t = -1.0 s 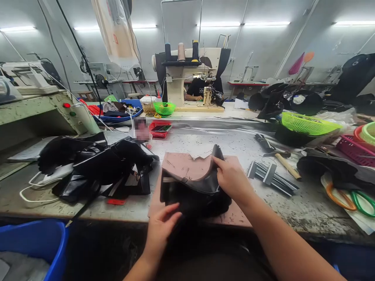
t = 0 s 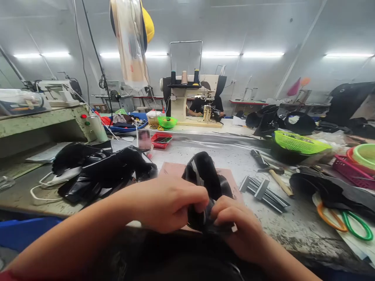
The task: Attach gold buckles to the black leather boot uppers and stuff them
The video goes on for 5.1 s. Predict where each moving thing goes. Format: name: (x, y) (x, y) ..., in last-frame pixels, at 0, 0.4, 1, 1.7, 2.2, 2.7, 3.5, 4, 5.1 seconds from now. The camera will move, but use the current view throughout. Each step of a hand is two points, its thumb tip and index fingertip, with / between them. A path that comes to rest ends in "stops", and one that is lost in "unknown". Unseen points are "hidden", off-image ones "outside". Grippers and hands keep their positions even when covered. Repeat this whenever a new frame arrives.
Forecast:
black leather boot upper: (204, 187) (245, 215) (255, 220) (254, 211) (254, 208) (270, 227) (284, 230) (285, 239) (297, 253)
left hand: (182, 206)/(199, 216) (254, 206)/(256, 214) (257, 204)/(266, 218) (250, 201)/(247, 194) (254, 195)/(252, 194) (258, 195)/(253, 196) (275, 192)/(271, 194) (266, 198)/(281, 193) (275, 226)/(266, 217)
right hand: (221, 222)/(219, 228) (267, 230)/(267, 230) (284, 224)/(286, 229) (277, 202)/(282, 210) (279, 196)/(285, 206) (294, 221)/(267, 199) (309, 202)/(295, 189) (317, 229)/(317, 219) (351, 252)/(346, 257)

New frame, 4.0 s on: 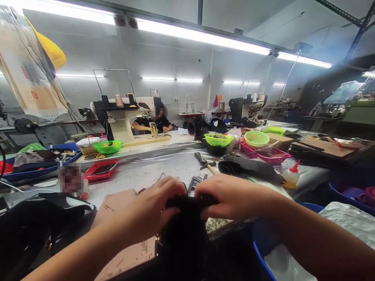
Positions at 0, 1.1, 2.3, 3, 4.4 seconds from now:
black leather boot upper: (183, 238) (189, 246) (185, 244) (185, 245) (186, 232)
left hand: (171, 207)/(181, 198) (179, 230)/(173, 225) (182, 208)/(179, 215) (180, 209)/(176, 209) (179, 193)/(166, 192)
right hand: (201, 216)/(201, 208) (214, 224)/(211, 230) (211, 220)/(194, 213) (196, 212)/(189, 206) (195, 201)/(200, 200)

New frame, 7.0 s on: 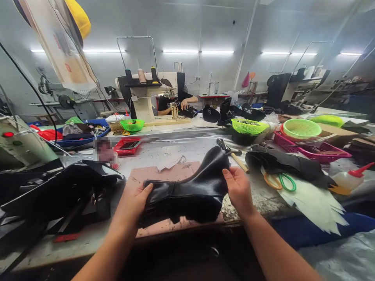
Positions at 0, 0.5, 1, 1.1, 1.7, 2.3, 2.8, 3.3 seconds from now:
black leather boot upper: (190, 195) (174, 191) (175, 191) (175, 190) (177, 193) (175, 197) (172, 198) (175, 199)
left hand: (159, 183)/(160, 185) (165, 210)/(171, 207) (171, 216)/(179, 203) (170, 217)/(179, 204) (158, 232)/(175, 213) (158, 222)/(162, 210) (147, 212)/(153, 203) (149, 212)/(155, 201)
right hand: (221, 171)/(222, 175) (199, 183)/(197, 182) (185, 169)/(183, 167) (186, 164)/(183, 165) (200, 169)/(199, 169) (188, 203)/(183, 200) (181, 197)/(181, 203) (195, 201)/(196, 202)

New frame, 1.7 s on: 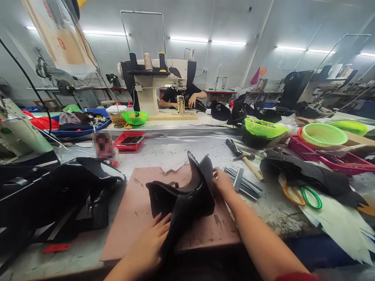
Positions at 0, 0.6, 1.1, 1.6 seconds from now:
black leather boot upper: (185, 200) (186, 209) (183, 211) (187, 213)
left hand: (164, 246)/(183, 225) (166, 241)/(169, 221) (153, 227)/(159, 216) (155, 226)/(163, 214)
right hand: (212, 174)/(211, 172) (203, 219)/(195, 213) (196, 213)/(195, 218) (212, 218)/(214, 220)

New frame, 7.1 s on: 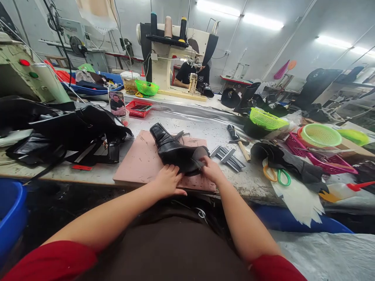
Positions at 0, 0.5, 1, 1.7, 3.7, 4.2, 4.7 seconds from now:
black leather boot upper: (179, 153) (179, 150) (175, 151) (174, 149) (199, 138) (185, 157) (186, 155)
left hand: (186, 194)/(179, 174) (192, 193)/(188, 169) (184, 190)/(189, 174) (185, 196)/(190, 175) (187, 166)/(189, 165) (165, 168)/(165, 158) (180, 191)/(183, 170)
right hand: (201, 168)/(198, 163) (201, 164)/(202, 164) (200, 164)/(200, 161) (195, 165)/(200, 165) (198, 143)/(197, 142) unknown

